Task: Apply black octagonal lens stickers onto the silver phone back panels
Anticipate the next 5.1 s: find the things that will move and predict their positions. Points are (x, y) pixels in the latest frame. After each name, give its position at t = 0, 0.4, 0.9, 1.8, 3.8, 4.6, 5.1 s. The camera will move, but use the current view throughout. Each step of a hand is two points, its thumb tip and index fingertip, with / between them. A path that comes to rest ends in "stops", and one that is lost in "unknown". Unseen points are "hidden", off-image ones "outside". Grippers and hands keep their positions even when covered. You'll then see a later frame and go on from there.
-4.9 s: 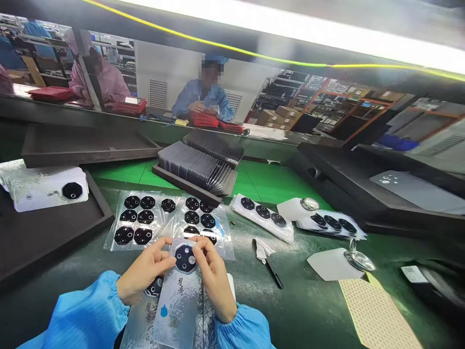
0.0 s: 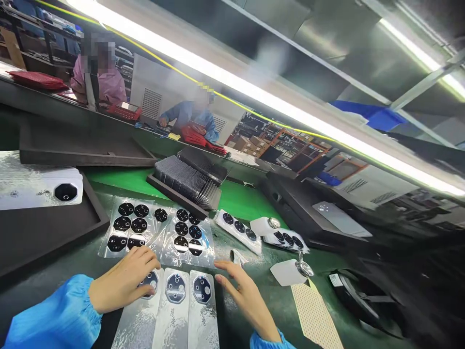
silver phone back panel: hidden hidden (215, 197) (154, 295) (104, 325) (113, 312) (118, 308)
black tool with white wipe: (237, 258) (237, 258) (237, 258) (237, 258) (237, 258) (237, 258) (245, 266)
left hand: (154, 287)/(159, 276) (150, 254)/(161, 253) (144, 251)/(157, 250) (146, 237)/(159, 228) (92, 328)/(109, 299) outside/(138, 330) unknown
right hand: (218, 273)/(214, 265) (219, 198)/(220, 197) (219, 196)/(223, 195) (172, 279)/(179, 291) outside/(144, 345) (202, 339)/(190, 319) (245, 266)/(245, 263)

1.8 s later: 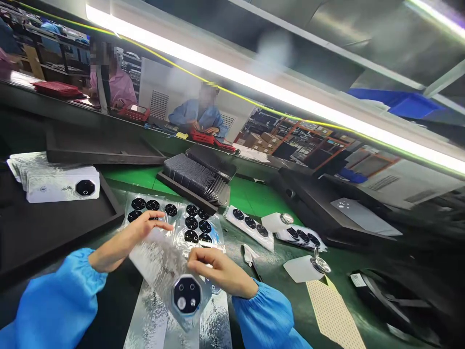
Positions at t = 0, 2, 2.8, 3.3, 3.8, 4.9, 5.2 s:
silver phone back panel: (169, 274) (124, 302) (132, 291) (136, 287) stops
black tool with white wipe: (250, 261) (250, 261) (250, 261) (256, 258) (263, 276) (240, 319) (239, 315)
left hand: (160, 223)/(171, 218) (113, 305)/(126, 282) outside/(154, 309) unknown
right hand: (184, 263)/(191, 276) (164, 348)/(159, 325) (214, 322)/(202, 304) (256, 259)/(256, 257) (260, 282)/(251, 278) (239, 323)/(222, 313) (234, 333)/(224, 308)

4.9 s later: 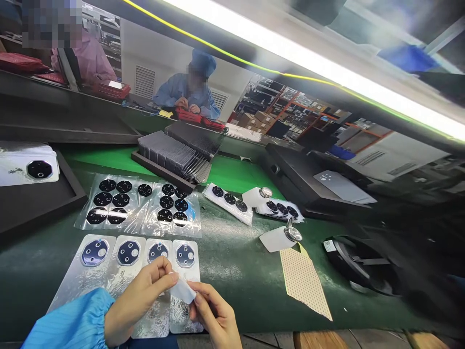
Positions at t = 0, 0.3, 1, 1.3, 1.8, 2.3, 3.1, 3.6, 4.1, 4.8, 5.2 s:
black tool with white wipe: (186, 293) (185, 290) (189, 297) (234, 285) (301, 235) (300, 233) (302, 235) (295, 233) (194, 266) stops
left hand: (180, 269)/(169, 280) (178, 265)/(168, 272) (197, 305)/(191, 308) (194, 317)/(198, 305) (180, 310)/(187, 297) (177, 303)/(187, 293) (171, 297)/(186, 296) (176, 298)/(188, 290) stops
right hand: (197, 295)/(184, 287) (191, 305)/(184, 283) (194, 306)/(184, 296) (243, 288)/(232, 281) (312, 235)/(308, 236) (308, 233)/(305, 234) (309, 233)/(305, 235) (299, 232)/(294, 234) (200, 267)/(194, 266) stops

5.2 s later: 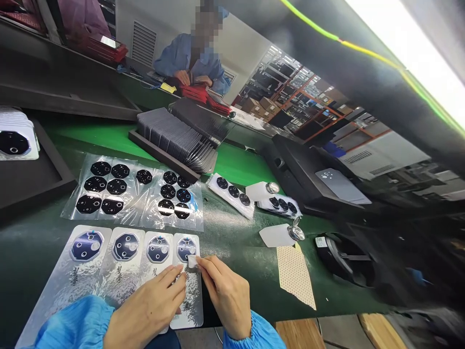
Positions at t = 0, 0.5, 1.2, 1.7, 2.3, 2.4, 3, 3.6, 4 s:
black tool with white wipe: (194, 262) (195, 260) (189, 255) (188, 254) (162, 262) (162, 263) (163, 265) (157, 256) (157, 256)
left hand: (177, 293)/(186, 285) (179, 295)/(185, 286) (181, 296)/(184, 288) (181, 297)/(184, 289) (156, 314)/(161, 293) (156, 310)/(162, 292) (156, 310)/(163, 292) stops
right hand: (203, 265)/(195, 261) (203, 263)/(194, 258) (198, 257)/(191, 253) (198, 258)/(190, 255) (174, 265)/(165, 260) (173, 266)/(165, 261) (173, 268)/(165, 262) (166, 258)/(160, 254) (166, 257)/(159, 253)

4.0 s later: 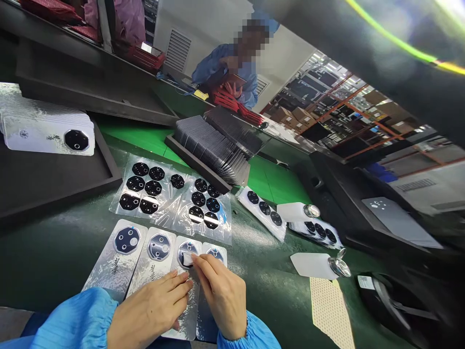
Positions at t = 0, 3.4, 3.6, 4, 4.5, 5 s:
black tool with white wipe: (190, 260) (323, 247) (160, 253) (155, 249) stops
left hand: (190, 316)/(192, 299) (154, 321)/(167, 289) (147, 326)/(162, 293) (151, 326)/(164, 294) (152, 323)/(166, 292) (153, 323)/(166, 294)
right hand: (200, 263)/(191, 257) (298, 246)/(297, 242) (171, 252)/(166, 252) (164, 251)/(159, 250) (165, 255)/(158, 250) (165, 256)/(159, 249)

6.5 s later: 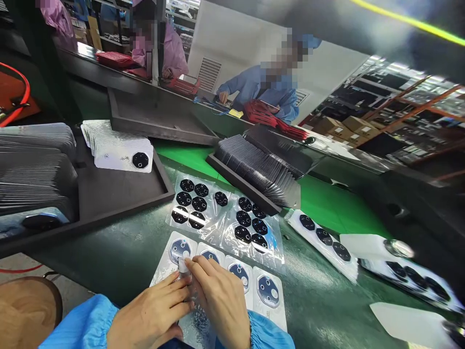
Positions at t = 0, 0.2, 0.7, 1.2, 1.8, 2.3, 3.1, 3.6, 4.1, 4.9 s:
black tool with white wipe: (185, 265) (184, 264) (183, 263) (187, 256) (180, 255) (181, 255) (325, 267) (344, 297) (329, 284) (346, 294)
left hand: (189, 335)/(199, 308) (189, 335)/(198, 309) (189, 335)/(198, 309) (189, 339)/(196, 310) (191, 336)/(196, 309) (190, 337)/(197, 309) (175, 322)/(194, 298) unknown
right hand: (192, 269)/(185, 265) (193, 268)/(186, 263) (193, 268)/(185, 263) (195, 260)/(187, 258) (190, 256)/(181, 253) (191, 257)/(182, 252) (332, 274)/(326, 259) (349, 298)/(345, 288) (337, 287)/(330, 277) (299, 302)/(277, 280)

